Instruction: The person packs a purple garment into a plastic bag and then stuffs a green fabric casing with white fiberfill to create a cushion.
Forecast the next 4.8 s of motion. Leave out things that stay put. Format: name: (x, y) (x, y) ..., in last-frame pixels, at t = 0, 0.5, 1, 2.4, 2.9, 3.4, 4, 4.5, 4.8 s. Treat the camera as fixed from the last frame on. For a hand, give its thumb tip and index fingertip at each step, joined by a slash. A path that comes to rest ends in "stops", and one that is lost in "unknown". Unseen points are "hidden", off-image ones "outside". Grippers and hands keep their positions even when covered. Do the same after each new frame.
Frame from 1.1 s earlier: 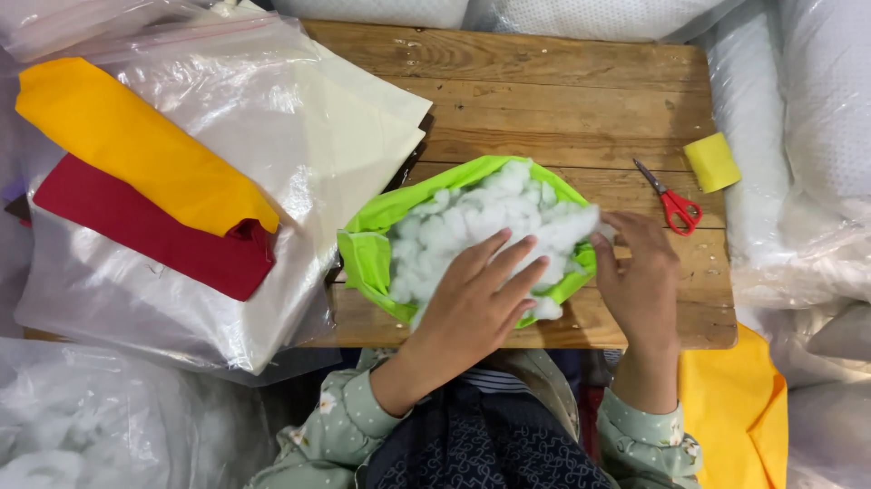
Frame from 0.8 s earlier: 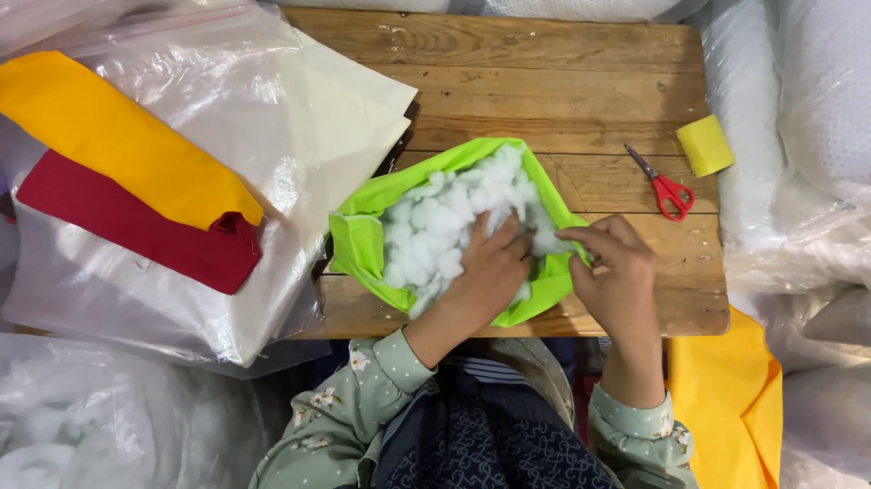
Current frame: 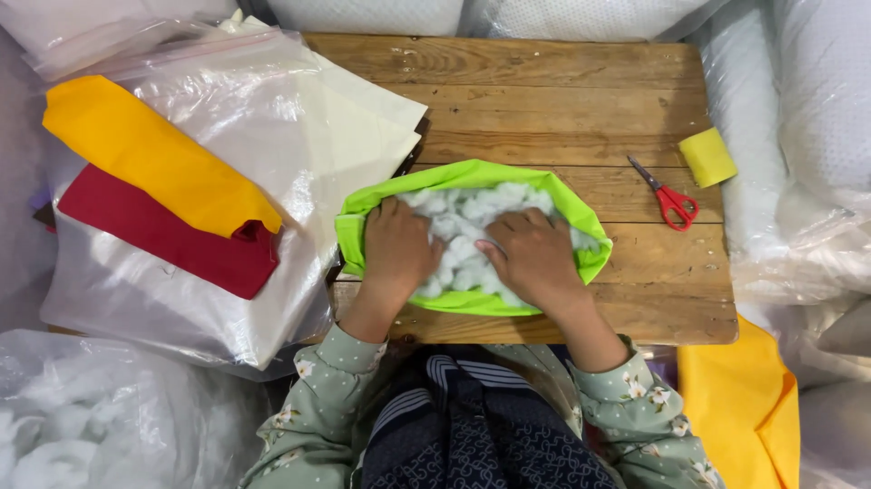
white fiberfill stuffing: (470, 240) (481, 237) (479, 244) (491, 225) (492, 239) (477, 245) (479, 230) stops
left hand: (438, 247)/(421, 234) (479, 248)/(462, 212) (424, 224)/(428, 220) (439, 283)/(448, 262) (448, 296)/(442, 274) (445, 262)/(439, 226) (436, 244)/(437, 203) (453, 228)/(440, 194) (455, 235)/(438, 199)
right hand: (484, 246)/(490, 235) (511, 233)/(517, 206) (535, 240)/(539, 241) (484, 292)/(472, 275) (540, 290)/(515, 289) (496, 291)/(498, 224) (513, 284)/(500, 216) (479, 238)/(484, 206) (496, 238)/(491, 212)

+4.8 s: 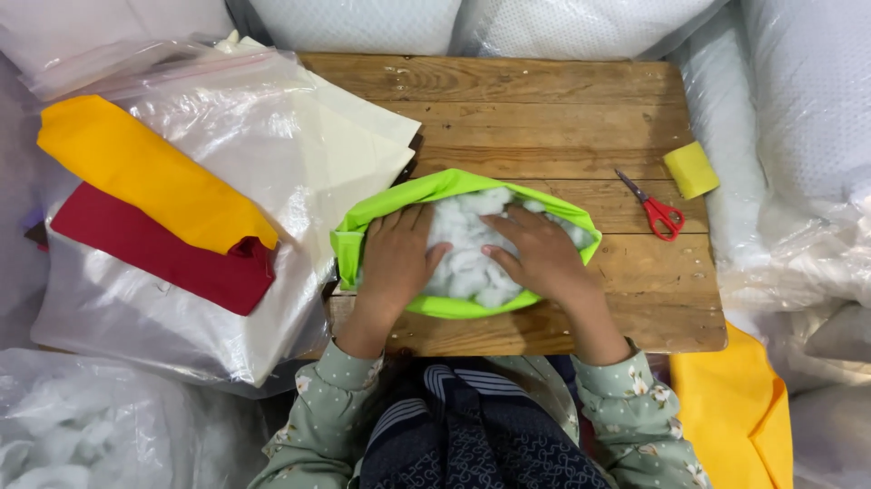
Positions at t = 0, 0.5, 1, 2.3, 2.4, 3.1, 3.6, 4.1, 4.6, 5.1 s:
green fabric casing: (465, 243) (462, 237) (464, 261) (465, 255) (461, 257) (468, 248) (456, 256) (376, 289) stops
white fiberfill stuffing: (470, 247) (466, 245) (466, 265) (484, 252) (482, 240) stops
clear plastic bag of fiberfill: (122, 427) (122, 427) (122, 427) (122, 427) (122, 427) (122, 427) (122, 427) (122, 427) (152, 430) (166, 420)
left hand: (450, 248)/(432, 212) (463, 272)/(466, 205) (435, 287)/(432, 234) (436, 284)/(442, 269) (414, 297)/(412, 276) (369, 289)/(357, 271) (326, 312)/(300, 284) outside outside/(60, 471) (163, 443)/(159, 436)
right hand: (490, 251)/(485, 226) (473, 239)/(471, 209) (486, 308)/(485, 279) (509, 291)/(501, 278) (522, 284)/(514, 271) (390, 296)/(361, 290) (402, 291)/(388, 289) (116, 486)/outside (186, 446)/(94, 447) (35, 474)/(20, 466)

